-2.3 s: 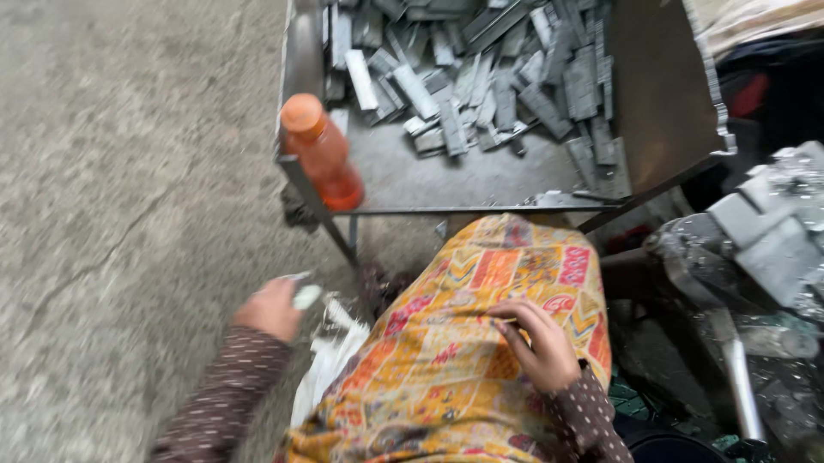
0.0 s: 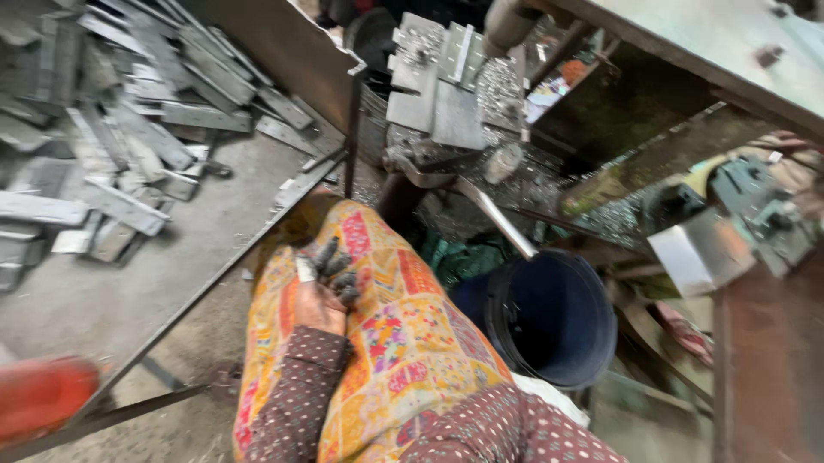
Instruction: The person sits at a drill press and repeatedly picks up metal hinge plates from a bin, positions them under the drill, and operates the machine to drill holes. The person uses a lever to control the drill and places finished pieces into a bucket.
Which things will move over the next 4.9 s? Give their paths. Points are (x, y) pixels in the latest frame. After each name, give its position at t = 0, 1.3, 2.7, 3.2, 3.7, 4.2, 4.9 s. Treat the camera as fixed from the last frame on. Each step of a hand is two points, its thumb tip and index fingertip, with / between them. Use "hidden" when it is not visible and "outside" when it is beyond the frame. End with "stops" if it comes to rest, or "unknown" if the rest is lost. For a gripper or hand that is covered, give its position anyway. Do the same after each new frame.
bunch of steel hinges: (167, 77) (167, 77) (155, 50) (142, 25) (221, 112) (267, 107) (254, 125)
left hand: (321, 257)/(343, 244) (304, 245)/(301, 231) (216, 97)/(198, 95) (210, 64)/(190, 60) (222, 147)/(211, 141) (267, 83)/(266, 77) (254, 122)/(248, 106)

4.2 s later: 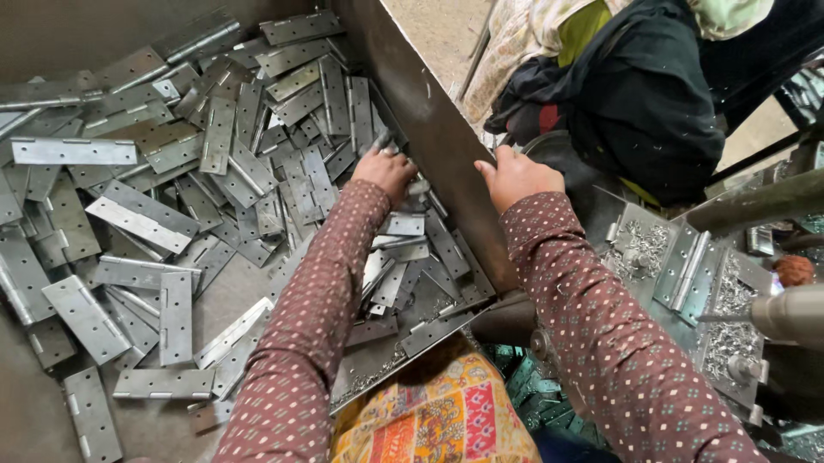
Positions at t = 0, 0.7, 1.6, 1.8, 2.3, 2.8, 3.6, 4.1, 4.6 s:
drill press lever handle: hidden hidden hidden hidden hidden outside outside (576, 444) (585, 438)
bunch of steel hinges: (399, 231) (381, 265) (355, 303) (348, 311) (427, 440) stops
steel hinge plate: hidden hidden hidden hidden (224, 339) (363, 455) (657, 365) (659, 341) (663, 318)
left hand: (404, 184)/(405, 174) (379, 229)/(377, 205) (302, 234)/(293, 212) (299, 278)/(297, 264) (216, 355)/(207, 331) (348, 453)/(332, 418) (652, 413)/(639, 381) (648, 383)/(635, 358) (641, 369)/(630, 356)
right hand: (480, 162)/(504, 161) (474, 161)/(499, 160) (475, 158)/(502, 156) (475, 153)/(504, 155) (477, 149)/(509, 147) (584, 365)/(609, 340) outside outside/(582, 462) outside

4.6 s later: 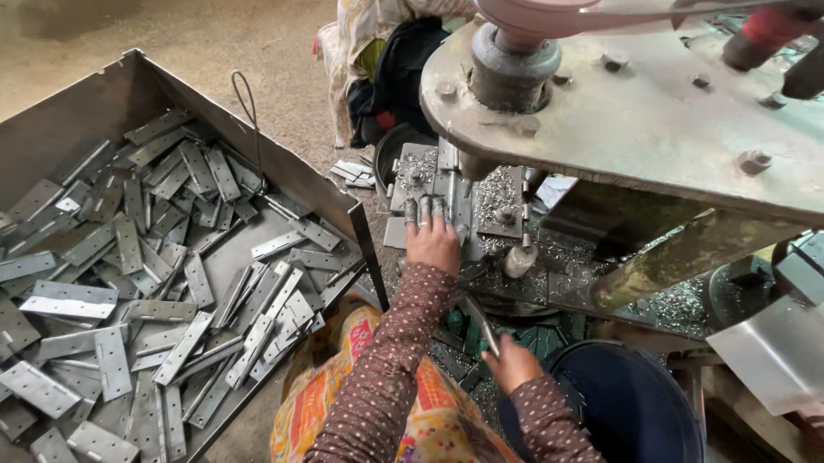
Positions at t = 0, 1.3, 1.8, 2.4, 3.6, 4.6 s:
steel hinge plate: (444, 199) (454, 190) (454, 181) (448, 184) (451, 214) (456, 197)
left hand: (446, 238)/(443, 236) (451, 234)/(443, 231) (450, 219)/(443, 218) (452, 223)/(444, 224) (458, 238)/(446, 237) (450, 248)/(444, 243)
right hand: (485, 357)/(501, 351) (478, 352)/(492, 345) (481, 358)/(498, 349) (487, 343)/(508, 330) (482, 341)/(504, 332) (474, 357)/(488, 349)

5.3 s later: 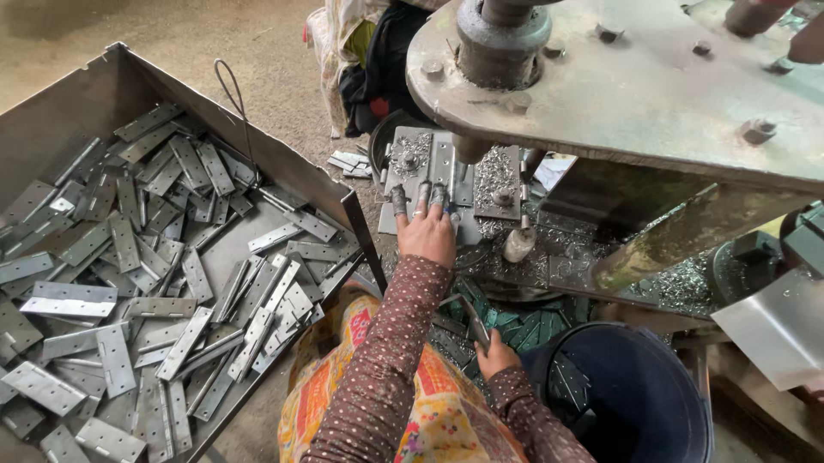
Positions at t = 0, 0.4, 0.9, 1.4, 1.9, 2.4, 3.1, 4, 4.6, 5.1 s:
drill press lever handle: (474, 322) (471, 328) (496, 314) (499, 305) (507, 304) (496, 302) (482, 312) (483, 316) (483, 326) (472, 330)
steel hinge plate: (449, 172) (445, 166) (446, 154) (446, 154) (446, 154) (446, 154) (446, 154) (446, 154) (446, 154) hidden
steel hinge plate: hidden hidden hidden (226, 279) (246, 274) (238, 264) (438, 228) (447, 204) (444, 206) (443, 196)
left hand: (445, 230)/(443, 226) (439, 210)/(437, 210) (276, 295)/(274, 282) (227, 302)/(216, 289) (228, 292)/(222, 282) (227, 282)/(224, 269) (445, 258)/(428, 237) (442, 236)/(437, 232) (440, 243)/(437, 238) (445, 233)/(436, 230)
right hand: (476, 345)/(491, 335) (474, 349)/(490, 341) (494, 344)/(516, 334) (496, 331)/(521, 315) (503, 330)/(527, 312) (490, 328)/(513, 315) (481, 343)/(505, 330) (484, 344)/(501, 339) (481, 351)/(496, 340) (475, 350)/(491, 336)

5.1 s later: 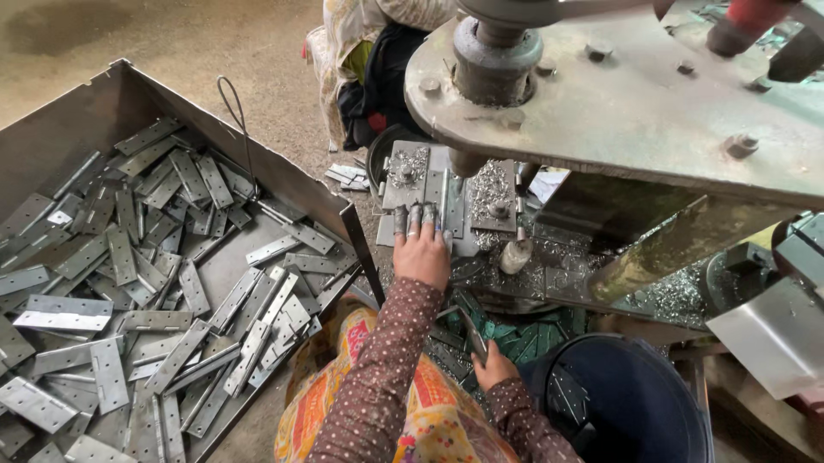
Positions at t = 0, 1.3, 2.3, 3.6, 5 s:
drill press lever handle: (472, 334) (480, 334) (492, 317) (481, 331) (472, 331)
steel hinge plate: (443, 202) (450, 173) (451, 219) (450, 214) (445, 197)
left hand: (445, 238)/(436, 235) (445, 207)/(442, 208) (447, 223)/(441, 210) (447, 253)/(439, 242) (446, 237)/(437, 234)
right hand: (476, 354)/(491, 341) (477, 349)/(495, 341) (508, 316)/(531, 306) (478, 353)/(492, 348) (474, 351)/(487, 344)

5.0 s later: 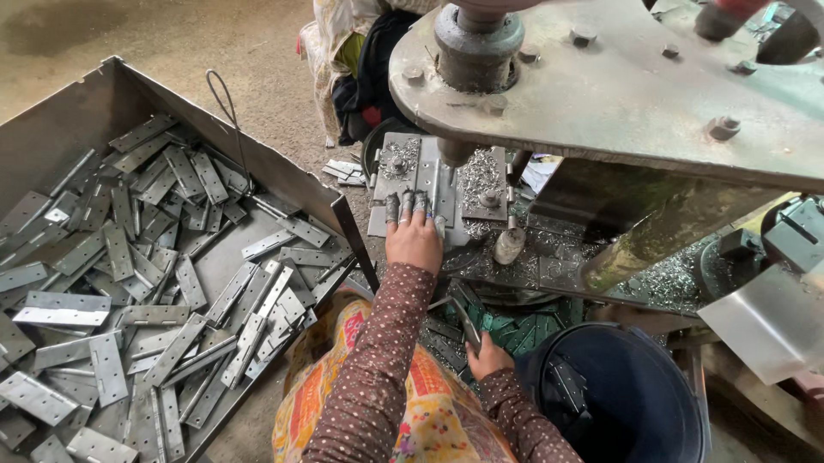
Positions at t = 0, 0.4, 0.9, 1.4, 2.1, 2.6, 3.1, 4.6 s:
drill press lever handle: (466, 324) (471, 330) (473, 315) (477, 318) (485, 308) (478, 314) stops
steel hinge plate: (435, 190) (443, 177) (436, 167) stops
steel hinge plate: hidden hidden hidden hidden (287, 275) (319, 206) (439, 229) (435, 198)
left hand: (437, 230)/(428, 227) (444, 214)/(438, 213) (438, 209)/(430, 211) (418, 235)/(414, 219) (284, 267)/(284, 271) (326, 228)/(324, 214) (443, 256)/(428, 246) (437, 227)/(427, 226)
right hand: (468, 343)/(481, 336) (472, 344)/(486, 342) (478, 347)/(494, 349) (474, 340)/(490, 333) (482, 329)/(506, 325) (475, 337)/(498, 331) (475, 337)/(498, 333) (475, 343)/(493, 343)

